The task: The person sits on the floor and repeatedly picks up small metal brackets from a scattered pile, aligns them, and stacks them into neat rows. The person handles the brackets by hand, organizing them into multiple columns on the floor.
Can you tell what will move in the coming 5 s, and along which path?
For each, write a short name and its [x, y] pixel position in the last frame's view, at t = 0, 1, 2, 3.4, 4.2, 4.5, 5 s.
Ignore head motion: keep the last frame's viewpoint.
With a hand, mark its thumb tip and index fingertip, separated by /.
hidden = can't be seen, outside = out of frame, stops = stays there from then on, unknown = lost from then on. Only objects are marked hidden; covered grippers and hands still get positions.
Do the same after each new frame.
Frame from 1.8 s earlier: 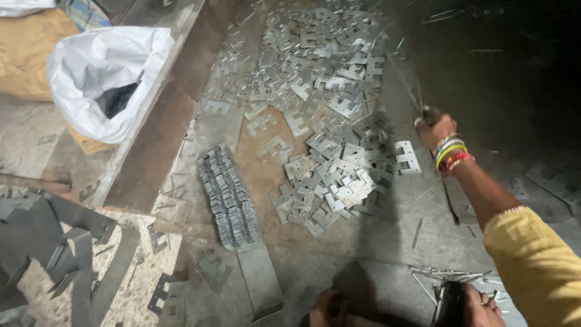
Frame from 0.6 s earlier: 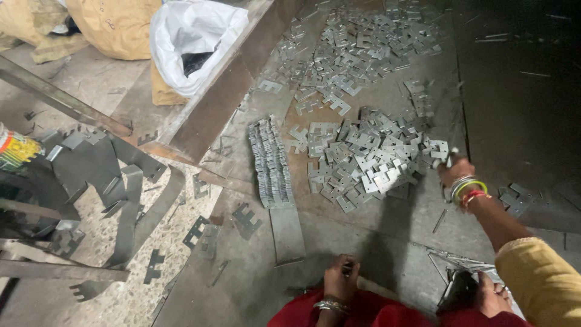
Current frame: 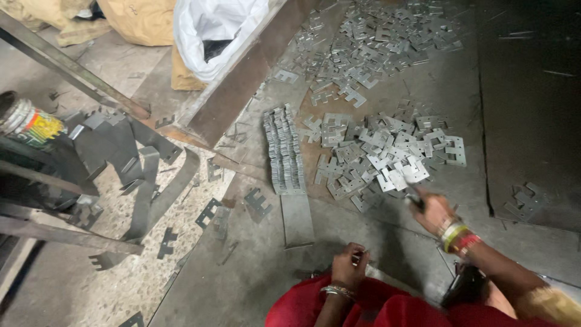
long metal wire tongs: [409, 191] [395, 185] [404, 173] [453, 211] [574, 166] stops
left hand: [367, 254]/[361, 250] [373, 256]/[367, 252] [373, 256]/[366, 250] [381, 256]/[375, 250] [384, 244]/[380, 237] [393, 245]/[388, 237] [392, 243]/[386, 236]
right hand: [412, 207]/[412, 185] [423, 207]/[416, 191] [410, 181]/[406, 168] [451, 231]/[457, 211] [353, 218]/[339, 204] [386, 262]/[374, 248] [385, 264]/[378, 250]

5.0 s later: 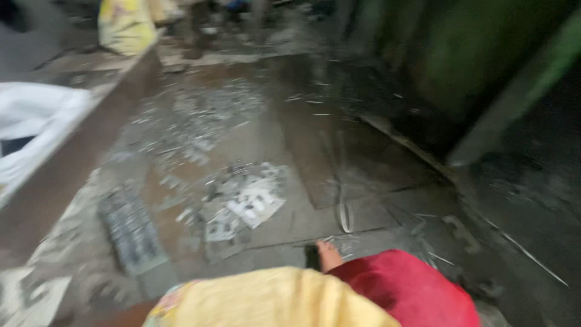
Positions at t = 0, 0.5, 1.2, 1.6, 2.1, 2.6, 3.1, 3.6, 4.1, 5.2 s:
left hand: [316, 254]/[311, 249] [321, 252]/[316, 247] [304, 267]/[299, 265] [298, 251]/[304, 254] [291, 247]/[310, 245] [285, 245]/[302, 240] [303, 252]/[312, 252] [305, 258]/[306, 258] [307, 252]/[310, 248] [300, 244]/[316, 248]
right hand: [315, 276]/[308, 266] [295, 238]/[286, 223] [347, 210]/[338, 200] [352, 226]/[341, 219] [335, 208]/[321, 196] [313, 241]/[314, 227] [334, 192]/[335, 186] [338, 195]/[324, 185] [346, 204]/[339, 195] [343, 230]/[328, 226]

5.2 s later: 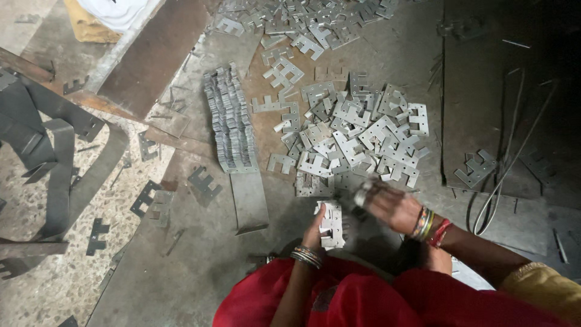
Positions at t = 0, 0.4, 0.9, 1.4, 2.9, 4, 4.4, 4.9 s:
left hand: [322, 205]/[340, 209] [334, 213]/[340, 211] [332, 209]/[336, 209] [329, 209]/[335, 208] [332, 211]/[337, 214] [304, 201]/[332, 203] [321, 206]/[338, 213] [330, 212]/[334, 212]
right hand: [380, 202]/[363, 195] [402, 180]/[413, 164] [396, 167]/[404, 148] [403, 176]/[402, 169] [385, 177]/[390, 166] [369, 208]/[364, 194] [412, 174]/[415, 167] [386, 161]/[403, 151]

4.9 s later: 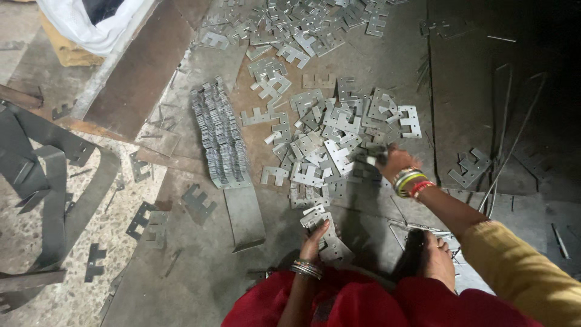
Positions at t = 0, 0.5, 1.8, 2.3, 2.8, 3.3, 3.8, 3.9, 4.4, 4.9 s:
stack of E-shaped metal brackets: [326, 236] [327, 233] [326, 242] [323, 242] [318, 239] [305, 239] [310, 233] [307, 239] [309, 238] [309, 246]
left hand: [323, 222]/[328, 220] [320, 221]/[324, 217] [304, 221]/[331, 225] [303, 220]/[322, 220] [296, 218]/[318, 217] [297, 222]/[313, 225] [302, 226]/[315, 222] [301, 226]/[316, 225] [298, 219]/[310, 217] [289, 225]/[314, 225]
right hand: [375, 164]/[392, 153] [364, 190]/[360, 180] [372, 168]/[388, 150] [382, 178]/[401, 156] [347, 206]/[337, 198] [337, 175]/[342, 160] [338, 183]/[338, 169] [333, 172]/[344, 157] [360, 178]/[356, 167] [343, 179]/[318, 162]

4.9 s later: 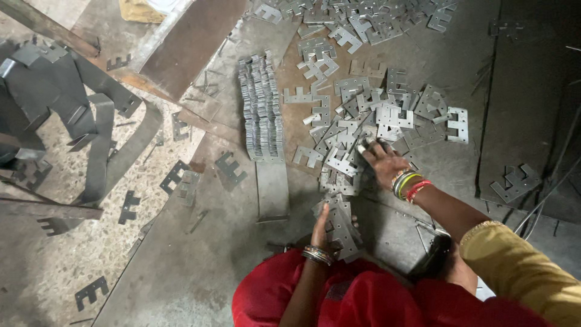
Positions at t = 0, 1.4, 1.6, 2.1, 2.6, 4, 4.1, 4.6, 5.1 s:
stack of E-shaped metal brackets: [340, 227] [340, 217] [340, 216] [339, 219] [344, 217] [341, 213] [341, 212] [343, 210] [338, 210]
left hand: [323, 203]/[347, 208] [316, 199]/[342, 200] [319, 197]/[337, 196] [332, 206]/[338, 201] [320, 199]/[340, 198] [334, 199]/[351, 201] [334, 201]/[350, 200] [331, 199]/[342, 196] [326, 195]/[343, 197]
right hand: [384, 169]/[361, 148] [379, 183]/[388, 165] [388, 178]/[389, 171] [393, 180]/[385, 162] [401, 179]/[386, 164] [423, 182]/[405, 165] [423, 187]/[409, 165] [390, 185]/[385, 172] [417, 202]/[405, 184]

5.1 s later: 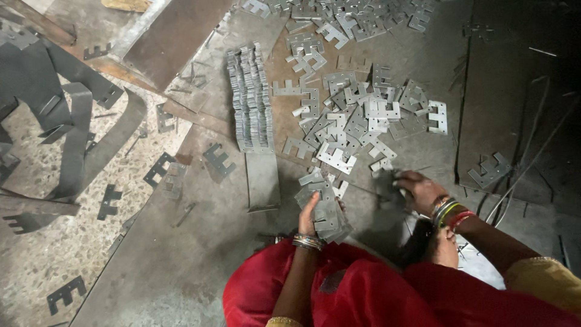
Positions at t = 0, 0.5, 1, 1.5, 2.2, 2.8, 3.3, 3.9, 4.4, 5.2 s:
stack of E-shaped metal brackets: [327, 209] [328, 211] [333, 212] [331, 211] [332, 213] [367, 205] [371, 219] [362, 207] [367, 213] [370, 209]
left hand: [315, 195]/[331, 197] [313, 196]/[333, 197] [325, 205]/[334, 202] [315, 196]/[330, 194] [313, 196]/[327, 194] [362, 219]/[360, 205] [377, 233]/[365, 205] [331, 190]/[345, 184] [346, 192]/[348, 186] [353, 202]/[356, 188]
right hand: [403, 199]/[391, 181] [398, 173]/[392, 165] [396, 197]/[407, 178] [370, 197]/[376, 190] [348, 204]/[348, 182] [372, 225]/[388, 189] [382, 234]/[379, 208] [375, 236]/[379, 194] [377, 231]/[376, 196] [382, 227]/[383, 189]

